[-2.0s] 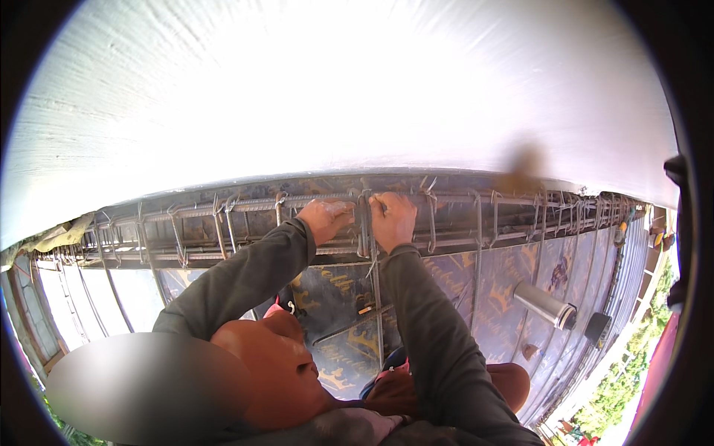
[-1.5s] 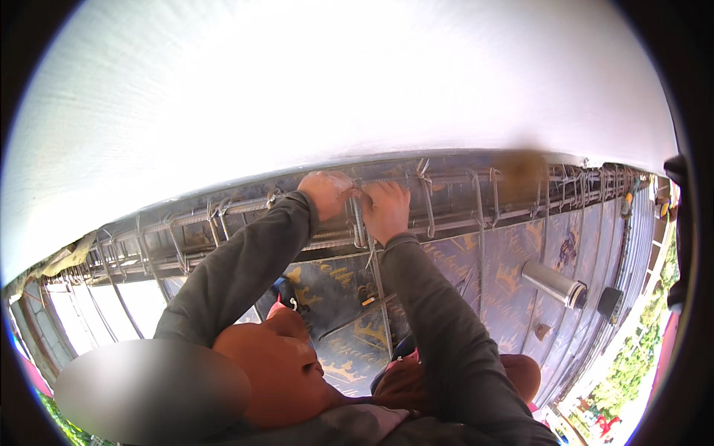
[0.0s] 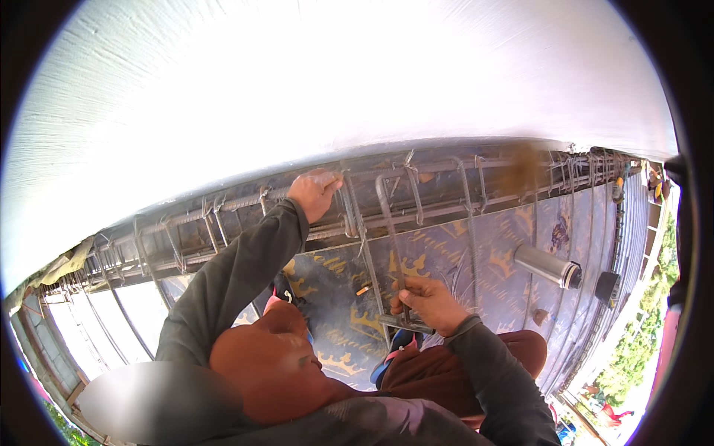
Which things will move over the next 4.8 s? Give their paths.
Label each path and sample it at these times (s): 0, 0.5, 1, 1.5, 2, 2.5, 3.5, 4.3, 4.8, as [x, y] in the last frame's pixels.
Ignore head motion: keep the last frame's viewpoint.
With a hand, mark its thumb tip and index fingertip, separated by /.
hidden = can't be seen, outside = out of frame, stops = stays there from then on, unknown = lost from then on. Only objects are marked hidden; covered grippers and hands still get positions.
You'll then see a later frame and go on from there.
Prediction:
T-handled metal rebar tying hook: [397, 259] [401, 245] [388, 231] [363, 247] [359, 239] [377, 236] [407, 224] [397, 223] [399, 222]
left hand: [338, 182]/[339, 182] [340, 182]/[338, 181] [338, 184]/[337, 183] [348, 183]/[343, 184] [311, 177]/[309, 194] [340, 179]/[368, 178] [365, 177]/[370, 174] [358, 182]/[367, 177] [366, 176]/[370, 177]
right hand: [402, 291]/[393, 285] [413, 275]/[412, 261] [398, 256]/[399, 239] [359, 276]/[352, 271] [356, 261]/[353, 263] [394, 246]/[384, 247] [467, 223]/[477, 194] [449, 229]/[452, 217] [436, 248]/[444, 234]

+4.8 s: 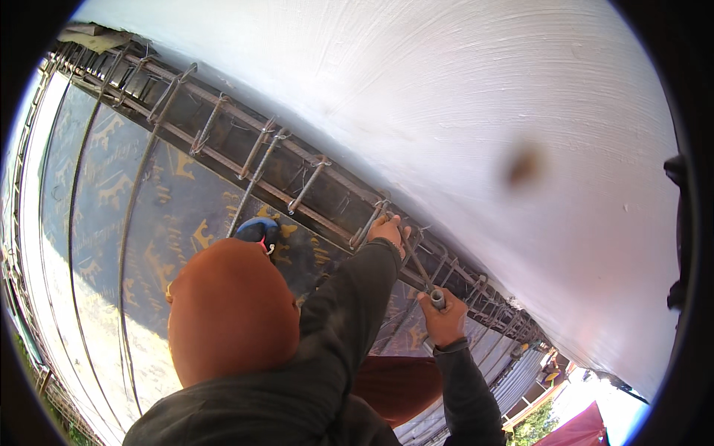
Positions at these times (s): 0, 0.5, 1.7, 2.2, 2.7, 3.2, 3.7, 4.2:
T-handled metal rebar tying hook: [419, 266] [419, 272] [428, 274] [431, 273] [435, 279] [434, 276] [420, 273] [430, 265]
left hand: [392, 214]/[393, 217] [387, 215]/[392, 216] [389, 216]/[397, 218] [402, 223]/[408, 225] [393, 222]/[408, 230] [400, 225]/[408, 228] [388, 222]/[397, 225] [394, 216]/[406, 218]
right hand: [422, 297]/[429, 292] [427, 311]/[445, 286] [438, 297]/[445, 287] [430, 287]/[444, 285] [453, 276]/[452, 298] [440, 308]/[443, 281] [422, 281]/[422, 285] [439, 301]/[431, 279]

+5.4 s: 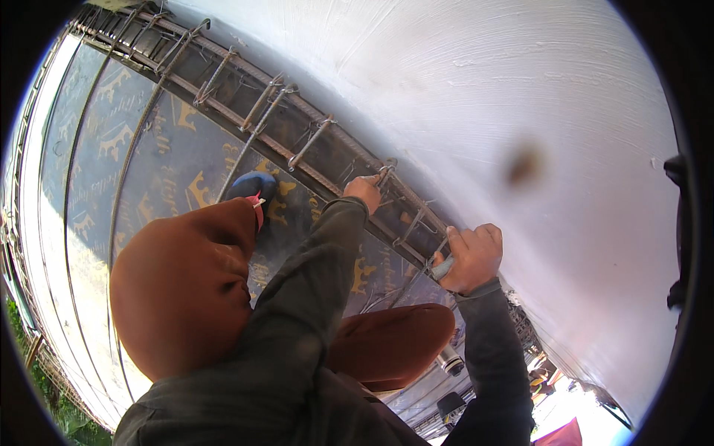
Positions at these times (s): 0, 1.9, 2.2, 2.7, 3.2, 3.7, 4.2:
T-handled metal rebar tying hook: [428, 216] [427, 240] [421, 262] [434, 273] [435, 280] [321, 368] outside
left hand: [377, 188]/[375, 179] [383, 188]/[373, 185] [382, 182]/[368, 184] [388, 180]/[361, 173] [374, 172]/[350, 165] [197, 183]/[176, 167] [43, 313]/[30, 267]
right hand: [443, 255]/[452, 232] [426, 269]/[433, 256] [419, 302]/[424, 290] [426, 310]/[432, 299] [424, 310]/[428, 301] [315, 402]/[309, 390] outside

